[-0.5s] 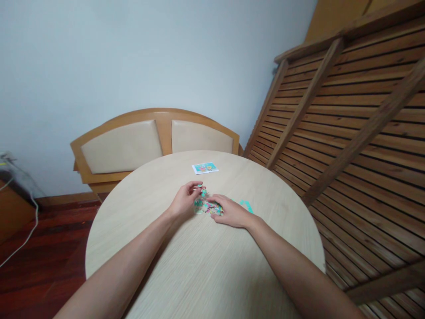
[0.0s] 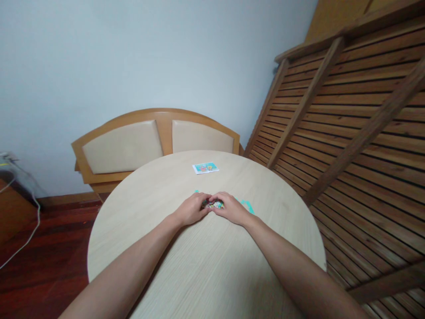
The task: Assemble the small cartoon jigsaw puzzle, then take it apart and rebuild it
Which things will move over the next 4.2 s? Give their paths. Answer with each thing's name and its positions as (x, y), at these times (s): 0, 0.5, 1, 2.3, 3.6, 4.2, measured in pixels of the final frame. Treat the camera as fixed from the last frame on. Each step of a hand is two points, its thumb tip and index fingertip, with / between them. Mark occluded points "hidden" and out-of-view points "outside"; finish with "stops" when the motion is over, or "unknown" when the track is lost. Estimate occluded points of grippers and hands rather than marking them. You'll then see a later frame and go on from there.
left hand: (212, 209)/(215, 202) (206, 194)/(209, 195) (214, 208)/(217, 206) (201, 218)/(204, 207) (204, 209)/(206, 208) (213, 213)/(214, 205)
right hand: (211, 208)/(209, 203) (225, 194)/(220, 187) (217, 207)/(219, 205) (220, 205)/(215, 200) (214, 210)/(210, 204) (218, 208)/(208, 201)

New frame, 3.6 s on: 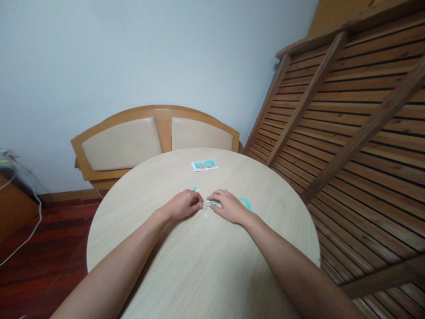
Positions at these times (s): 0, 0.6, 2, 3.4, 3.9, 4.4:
left hand: (202, 206)/(203, 205) (209, 209)/(212, 202) (199, 208)/(203, 201) (194, 197)/(198, 198) (198, 203)/(201, 204) (216, 215)/(219, 206)
right hand: (211, 206)/(207, 200) (215, 204)/(206, 198) (224, 202)/(220, 199) (225, 211)/(217, 204) (221, 195)/(216, 196) (222, 195)/(213, 193)

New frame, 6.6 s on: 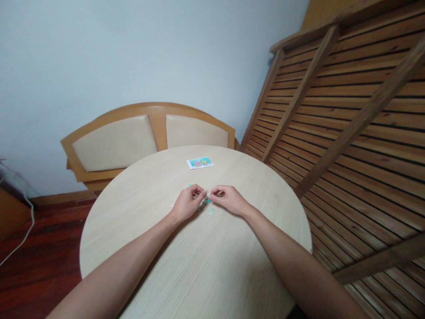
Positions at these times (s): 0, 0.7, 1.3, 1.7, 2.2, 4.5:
left hand: (206, 192)/(204, 196) (202, 203)/(205, 196) (197, 194)/(198, 191) (192, 203)/(197, 202) (192, 193)/(195, 194) (199, 188)/(202, 190)
right hand: (208, 197)/(208, 197) (209, 205)/(206, 197) (206, 205)/(203, 192) (208, 199)/(204, 198) (202, 209)/(200, 191) (206, 198)/(203, 196)

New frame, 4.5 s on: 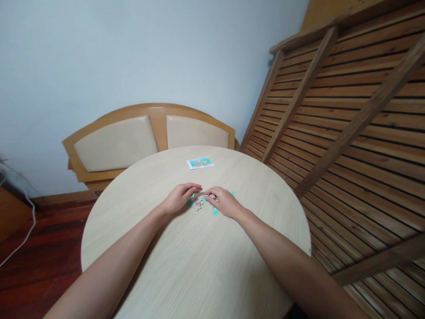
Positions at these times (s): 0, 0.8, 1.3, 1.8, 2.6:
left hand: (198, 188)/(202, 190) (204, 195)/(208, 188) (204, 190)/(202, 193) (198, 211)/(201, 195) (198, 195)/(202, 194)
right hand: (206, 198)/(203, 196) (202, 196)/(203, 198) (205, 193)/(206, 195) (218, 211)/(218, 193) (215, 195)/(211, 194)

